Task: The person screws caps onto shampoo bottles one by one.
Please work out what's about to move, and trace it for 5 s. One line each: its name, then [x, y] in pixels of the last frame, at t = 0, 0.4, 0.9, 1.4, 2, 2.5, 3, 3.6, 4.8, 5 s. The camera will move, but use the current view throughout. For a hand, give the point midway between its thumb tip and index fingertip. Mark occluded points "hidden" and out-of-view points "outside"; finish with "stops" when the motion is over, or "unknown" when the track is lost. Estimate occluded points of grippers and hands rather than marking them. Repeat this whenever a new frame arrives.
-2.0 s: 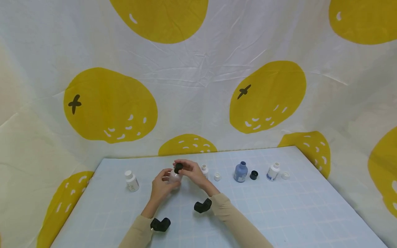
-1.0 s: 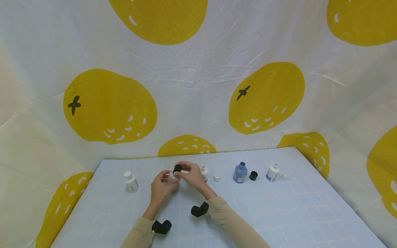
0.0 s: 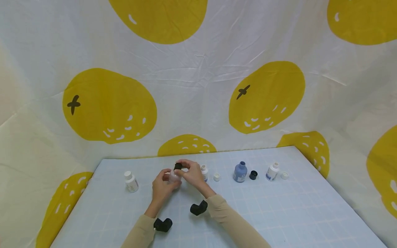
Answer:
left hand: [174, 178] [173, 177] [173, 177] [171, 178] [170, 183] [192, 195] [202, 194] [202, 182] [202, 175] [203, 175]
right hand: [173, 168] [171, 168] [172, 169] [174, 172] [184, 179] [199, 185] [217, 181] [219, 176] [215, 176] [215, 177]

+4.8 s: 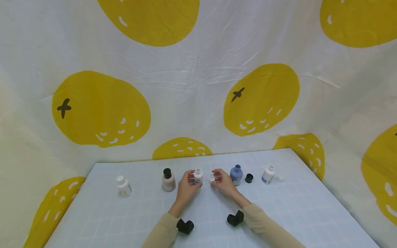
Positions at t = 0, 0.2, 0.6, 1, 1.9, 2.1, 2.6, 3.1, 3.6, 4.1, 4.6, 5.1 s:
white bottle cap: [212, 179] [212, 179] [211, 179] [211, 180] [212, 178] [211, 176] [211, 173] [210, 171] stops
right hand: [211, 180] [210, 180] [210, 181] [210, 181] [210, 179] [210, 178] [210, 175] [210, 172] [209, 170] [208, 170] stops

